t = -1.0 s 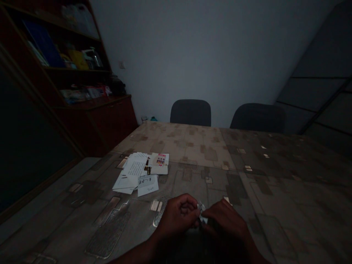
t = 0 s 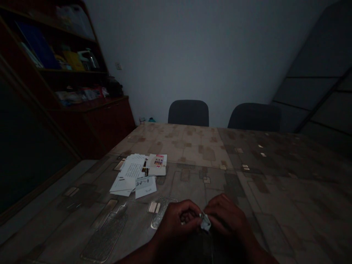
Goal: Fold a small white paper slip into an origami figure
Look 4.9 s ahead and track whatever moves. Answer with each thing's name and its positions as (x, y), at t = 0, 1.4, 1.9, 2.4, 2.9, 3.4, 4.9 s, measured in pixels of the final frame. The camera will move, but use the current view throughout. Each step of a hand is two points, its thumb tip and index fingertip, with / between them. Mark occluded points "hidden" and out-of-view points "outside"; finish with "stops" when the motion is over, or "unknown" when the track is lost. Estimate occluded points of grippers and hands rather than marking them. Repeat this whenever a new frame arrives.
small white folded paper figure: (205, 223) (199, 220) (197, 219) (242, 176) (258, 173) stops
left hand: (201, 221)/(201, 222) (194, 221)/(196, 220) (188, 202)/(188, 210) (188, 202)/(188, 211) (189, 201)/(189, 211) (188, 202)/(188, 212) (153, 167)/(156, 156)
right hand: (207, 213)/(203, 217) (203, 213)/(201, 219) (204, 220)/(201, 223) (245, 178)/(244, 179) (258, 171)/(259, 175) (261, 172)/(258, 173) (195, 219)/(188, 223)

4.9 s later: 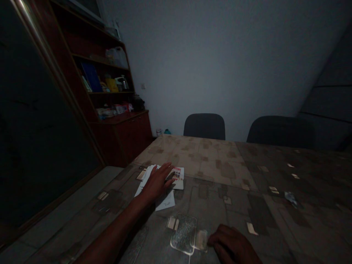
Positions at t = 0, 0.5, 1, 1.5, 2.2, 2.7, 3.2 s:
paper slip with red print and green back: (177, 176) (177, 176) (179, 170) (180, 171) (196, 186) (221, 241) (219, 254)
left hand: (172, 179)/(175, 168) (167, 182)/(171, 180) (176, 179)/(175, 173) (175, 174)/(175, 177) (191, 185)/(189, 191) (213, 239)/(215, 243) (205, 262)/(212, 263)
right hand: (217, 243)/(209, 247) (216, 242)/(210, 248) (216, 240)/(210, 246) (217, 241)/(209, 245) (234, 188)/(224, 170) (232, 242)/(227, 250) outside

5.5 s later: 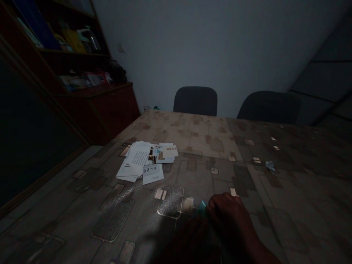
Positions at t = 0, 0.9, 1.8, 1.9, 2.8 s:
left hand: (208, 263)/(212, 242) (201, 250)/(205, 225) (189, 244)/(191, 235) (189, 242)/(191, 235) (192, 230)/(194, 233)
right hand: (211, 206)/(213, 214) (219, 230)/(211, 221) (225, 227)/(215, 218) (225, 226)/(217, 215) (229, 225)/(225, 220)

